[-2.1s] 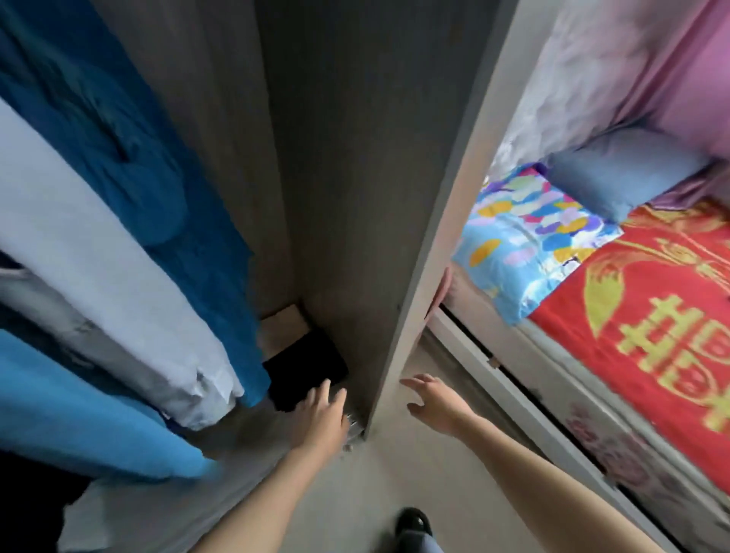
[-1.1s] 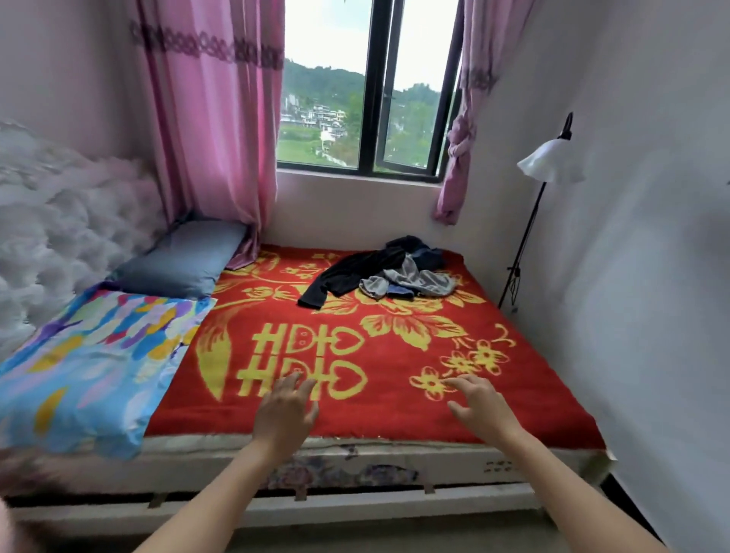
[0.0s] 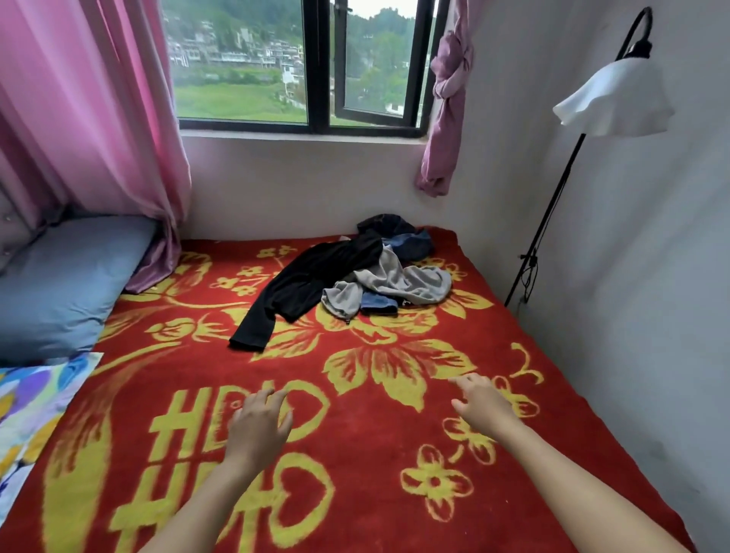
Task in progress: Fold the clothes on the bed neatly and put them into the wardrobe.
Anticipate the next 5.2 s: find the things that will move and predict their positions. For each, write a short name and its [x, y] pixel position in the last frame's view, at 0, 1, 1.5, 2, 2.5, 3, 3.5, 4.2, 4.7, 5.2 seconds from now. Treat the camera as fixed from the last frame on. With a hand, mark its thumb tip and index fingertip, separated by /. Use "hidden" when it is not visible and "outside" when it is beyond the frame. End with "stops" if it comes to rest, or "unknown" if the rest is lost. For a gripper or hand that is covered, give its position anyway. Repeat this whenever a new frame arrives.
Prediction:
black trousers: [316, 268] [316, 268] [316, 268] [335, 263] [346, 259] [370, 286] [401, 358] [306, 414] [229, 479] [235, 480]
left hand: [292, 408]/[285, 385] [327, 313]/[321, 305] [308, 328]/[302, 313] [304, 319]/[303, 320] [332, 347]/[337, 357] [379, 304]/[370, 327] [437, 399]/[436, 387] [154, 494]/[179, 466] [17, 520]/[43, 498] [159, 444]/[165, 440]
right hand: [451, 395]/[447, 373] [397, 311]/[393, 302] [362, 354]/[369, 337] [363, 355]/[369, 340] [339, 322]/[340, 323] [438, 307]/[428, 293] [534, 391]/[521, 378] [361, 441]/[360, 433] [282, 476]/[289, 467] [305, 450]/[313, 448]

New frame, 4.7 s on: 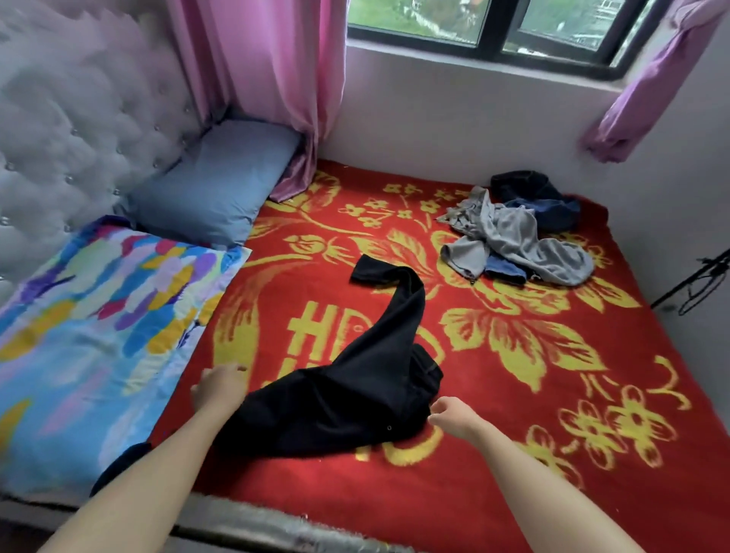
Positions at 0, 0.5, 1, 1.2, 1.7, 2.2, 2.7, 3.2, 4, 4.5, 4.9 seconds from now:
black trousers: [354, 393] [353, 395] [353, 395] [359, 392] [395, 347] [369, 299] [326, 249] [259, 226] [486, 129] [430, 269] [275, 268]
left hand: [232, 377]/[243, 366] [324, 351]/[325, 348] [326, 374]/[325, 372] [328, 369]/[327, 367] [418, 295]/[415, 269] [398, 183]/[412, 157] [307, 64]/[340, 41] outside outside [317, 221]/[325, 203] [93, 261]/[96, 246]
right hand: [431, 417]/[432, 410] [436, 397]/[439, 397] [421, 377]/[436, 384] [425, 367]/[428, 366] [423, 271]/[428, 281] [433, 304]/[462, 291] [402, 227]/[424, 236] [322, 222]/[315, 234] outside [523, 138]/[524, 143] [241, 120]/[249, 116]

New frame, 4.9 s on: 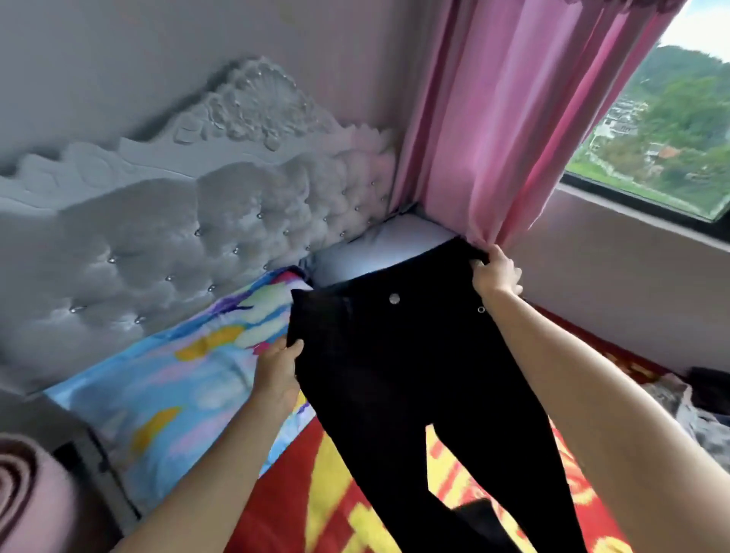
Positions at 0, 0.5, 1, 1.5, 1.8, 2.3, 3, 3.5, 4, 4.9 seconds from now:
black trousers: [422, 388] [283, 371] [283, 371] [266, 399] [287, 407] [282, 421] [297, 458] [285, 448] [337, 418] [327, 464]
left hand: [303, 343]/[313, 331] [229, 412]/[210, 411] [279, 487]/[275, 484] [294, 453]/[290, 459] [306, 450]/[307, 450] [309, 499]/[305, 499] outside [349, 484]/[347, 492] [380, 470]/[373, 462] [391, 531]/[400, 498]
right hand: [477, 258]/[481, 255] [334, 397]/[348, 381] [387, 527]/[389, 501] [419, 506]/[413, 500] outside outside outside [477, 535]/[483, 529] outside outside

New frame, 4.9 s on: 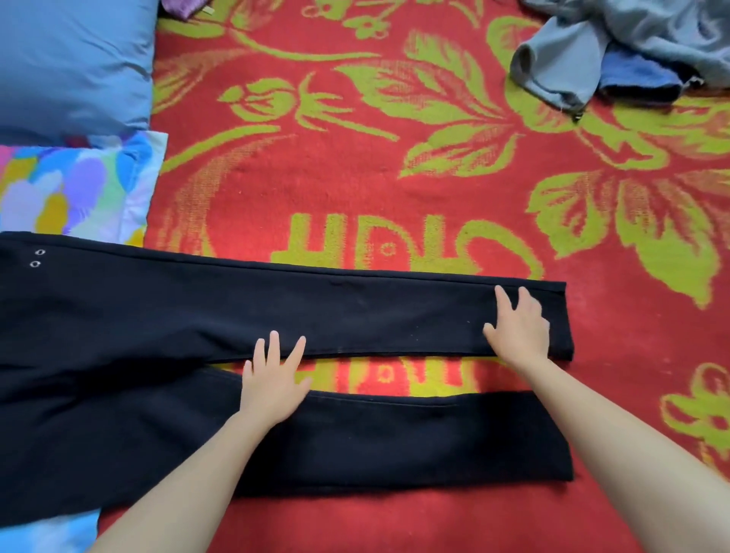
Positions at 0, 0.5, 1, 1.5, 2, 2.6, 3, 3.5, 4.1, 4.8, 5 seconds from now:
black trousers: [205, 348] [205, 348] [210, 360] [166, 403] [187, 432] [193, 426] [201, 424] [168, 451] [181, 428] [152, 445] [205, 450]
left hand: [307, 371]/[300, 329] [81, 317]/[80, 288] [34, 264]/[62, 228] outside outside [193, 509]/[210, 442] [224, 523]/[237, 451] [263, 506]/[264, 454] [287, 446]/[257, 414] [282, 508]/[277, 442] [333, 522]/[331, 446]
right hand: [489, 319]/[504, 283] [342, 311]/[343, 269] [351, 300]/[362, 283] [403, 429]/[389, 395] [406, 538]/[390, 496] [484, 469]/[505, 450] [516, 452]/[529, 469] [410, 453]/[415, 430] [393, 469]/[415, 434] [399, 454]/[403, 455] [460, 445]/[463, 434]

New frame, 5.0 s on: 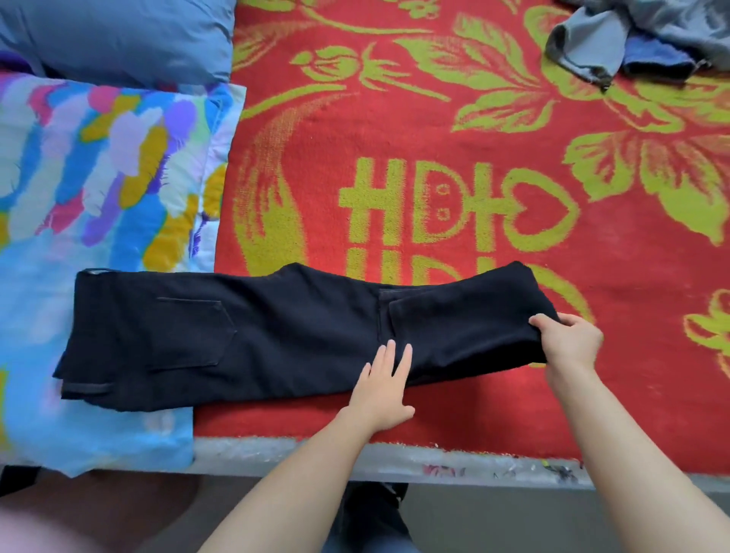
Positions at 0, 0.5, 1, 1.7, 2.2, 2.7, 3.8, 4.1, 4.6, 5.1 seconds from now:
black trousers: [302, 333] [269, 328] [271, 336] [255, 315] [252, 329] [247, 322] outside outside outside outside
left hand: [409, 404]/[405, 342] [273, 335]/[299, 337] [279, 374]/[264, 372] [274, 408]/[277, 403] [222, 444]/[226, 372] [220, 427]/[226, 360] outside outside outside outside
right hand: [531, 321]/[532, 315] [324, 338]/[332, 320] [383, 361]/[414, 342] [196, 335]/[220, 301] [273, 433]/[256, 374] [290, 369]/[252, 357] outside outside outside outside

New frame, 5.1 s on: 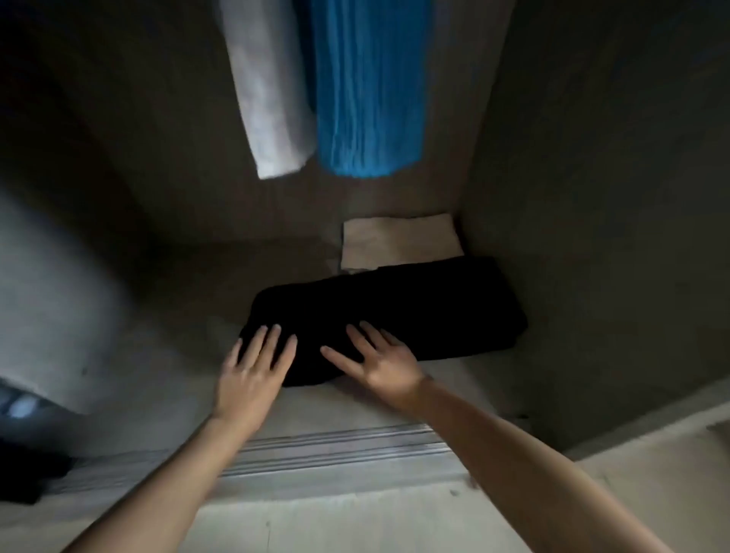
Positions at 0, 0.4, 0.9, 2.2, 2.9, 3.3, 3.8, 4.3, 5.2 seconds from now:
left hand: [272, 379]/[291, 346] [281, 405]/[288, 352] [392, 391]/[395, 267] unknown
right hand: [356, 373]/[331, 362] [340, 388]/[325, 354] [558, 328]/[494, 282] unknown

